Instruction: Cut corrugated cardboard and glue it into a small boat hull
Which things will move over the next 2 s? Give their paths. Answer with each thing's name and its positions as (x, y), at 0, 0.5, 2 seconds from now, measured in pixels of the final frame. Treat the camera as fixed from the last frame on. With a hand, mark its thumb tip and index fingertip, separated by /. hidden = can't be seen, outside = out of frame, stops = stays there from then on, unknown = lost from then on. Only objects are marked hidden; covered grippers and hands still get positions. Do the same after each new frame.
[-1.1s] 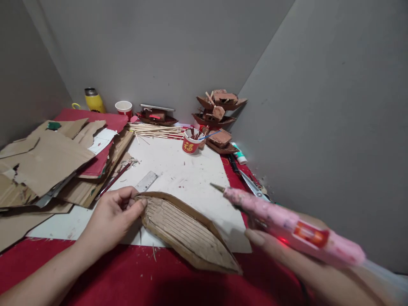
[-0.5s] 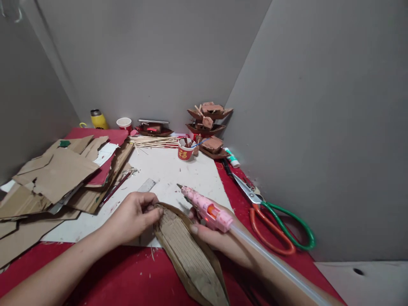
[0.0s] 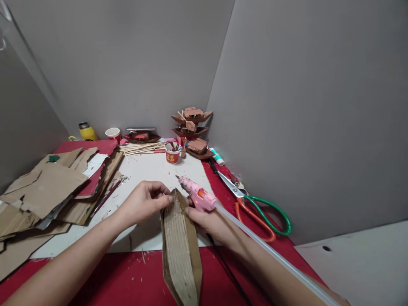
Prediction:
cardboard boat hull: (181, 251) (174, 249) (171, 250)
left hand: (173, 200)/(171, 202) (171, 198)/(173, 202) (160, 213)/(165, 196)

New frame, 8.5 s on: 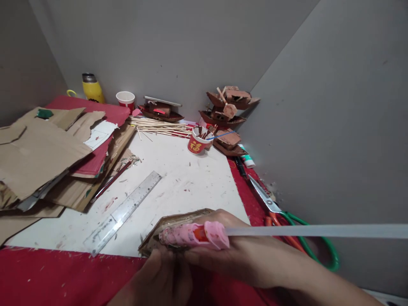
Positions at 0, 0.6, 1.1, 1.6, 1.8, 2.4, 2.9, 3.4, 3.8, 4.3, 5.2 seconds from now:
cardboard boat hull: (180, 231) (179, 235) (180, 238) (193, 240) (185, 245) (194, 266) (209, 265) (210, 274) (192, 261) (171, 288) (172, 288)
pink hot glue gun: (194, 235) (192, 229) (211, 227) (236, 225) (244, 224) (254, 235) (237, 220) (235, 218) (233, 189) (269, 216) (269, 216)
left hand: (175, 272)/(182, 261) (176, 271)/(180, 257) (176, 272)/(180, 258) (170, 271)/(179, 251) (134, 246)/(136, 212) (155, 230)/(152, 233) (176, 218)/(172, 222) (180, 221)/(175, 210) (172, 206)/(168, 199) (170, 215)/(171, 188) (177, 224)/(180, 238)
right hand: (184, 256)/(169, 258) (188, 249)/(164, 247) (204, 241)/(186, 233) unknown

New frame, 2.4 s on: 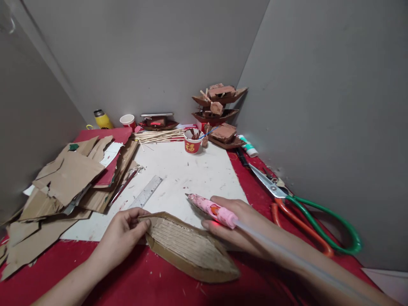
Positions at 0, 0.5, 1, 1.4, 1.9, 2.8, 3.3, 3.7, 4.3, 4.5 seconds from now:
cardboard boat hull: (188, 247) (200, 245) (201, 252) (183, 241) (165, 259) (164, 257) (164, 255) (165, 251) (178, 224) (180, 223)
pink hot glue gun: (214, 210) (206, 201) (205, 200) (217, 180) (231, 185) stops
left hand: (154, 220)/(154, 224) (171, 210)/(170, 214) (172, 211)/(171, 204) (164, 200)/(163, 196) (161, 206)/(163, 186) (165, 211)/(171, 223) (163, 211)/(168, 223) (162, 207)/(167, 217) (169, 183)/(177, 188) (172, 183)/(181, 177)
right hand: (206, 221)/(197, 209) (198, 219)/(203, 215) (200, 214)/(194, 206) (221, 187)/(228, 185) (183, 203)/(179, 195) (170, 207)/(168, 209) (169, 207)/(167, 211) (169, 204)/(168, 207) (181, 184)/(176, 186) (183, 183)/(179, 187)

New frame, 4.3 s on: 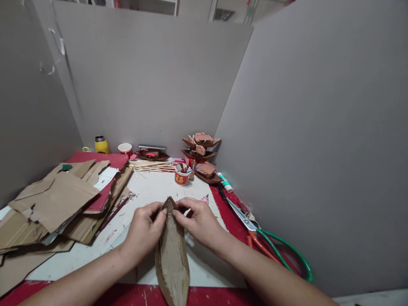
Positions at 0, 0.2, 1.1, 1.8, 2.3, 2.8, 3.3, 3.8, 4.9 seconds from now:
cardboard boat hull: (172, 253) (174, 252) (166, 260) (165, 254) (166, 183) (154, 194) (155, 190) (150, 194) (154, 198)
pink hot glue gun: (205, 201) (205, 201) (205, 201) (205, 201) (205, 201) (205, 201) (205, 201) (205, 201) (253, 202)
left hand: (166, 211)/(172, 216) (169, 211)/(176, 206) (168, 214)/(177, 216) (170, 206)/(173, 201) (178, 212)/(176, 197) (169, 205)/(172, 199) (166, 198)/(168, 182) (157, 188)/(158, 179) (158, 189)/(161, 183)
right hand: (175, 213)/(171, 214) (177, 212)/(174, 215) (177, 220)/(174, 224) (182, 211)/(182, 214) (192, 191)/(196, 190) (179, 206)/(182, 204) (172, 224)/(169, 216) (200, 212)/(197, 211) (242, 207)/(230, 206)

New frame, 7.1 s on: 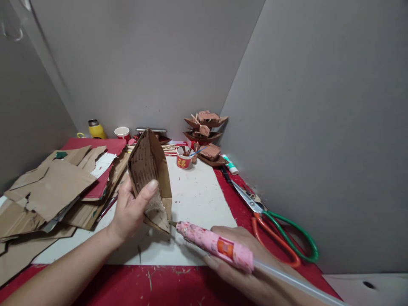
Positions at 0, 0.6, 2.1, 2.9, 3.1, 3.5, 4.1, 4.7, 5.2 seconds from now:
cardboard boat hull: (151, 181) (159, 187) (125, 168) (159, 209) (160, 209) (170, 188) (183, 196) (187, 205) (197, 215)
pink hot glue gun: (215, 245) (210, 253) (201, 214) (204, 217) (204, 217) (204, 217) hidden hidden hidden
left hand: (155, 179)/(155, 168) (163, 188)/(165, 179) (133, 172)/(136, 162) (174, 216)/(183, 223) (176, 217)/(185, 230) (183, 212)/(181, 207) (184, 208)/(183, 202) (182, 213)/(184, 208) (186, 219)/(189, 217)
right hand: (206, 257)/(193, 248) (197, 265)/(210, 273) (205, 223)/(210, 222) (182, 250)/(186, 261) (180, 246)/(190, 257) (191, 227)/(194, 239) (205, 215)/(200, 208) (203, 220)/(203, 232) (199, 219)/(198, 223)

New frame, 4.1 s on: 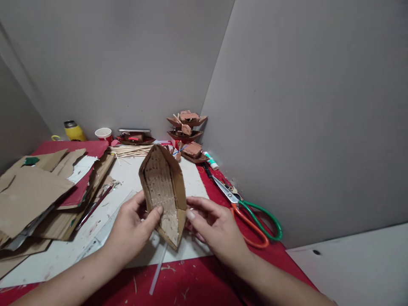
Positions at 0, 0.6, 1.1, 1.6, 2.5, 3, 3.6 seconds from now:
cardboard boat hull: (163, 195) (168, 204) (178, 212) (180, 213) (177, 233) (174, 233) (177, 228)
left hand: (164, 207)/(164, 201) (163, 211)/(166, 207) (167, 217)/(170, 215) (169, 220)/(171, 217) (168, 212)/(166, 218) (165, 212)/(164, 218) (170, 215)/(176, 214)
right hand: (184, 211)/(181, 205) (183, 216)/(184, 227) (179, 216)/(179, 219) (178, 217)/(179, 222) (177, 223)/(175, 223) (175, 227)/(172, 227) (177, 223)/(176, 224)

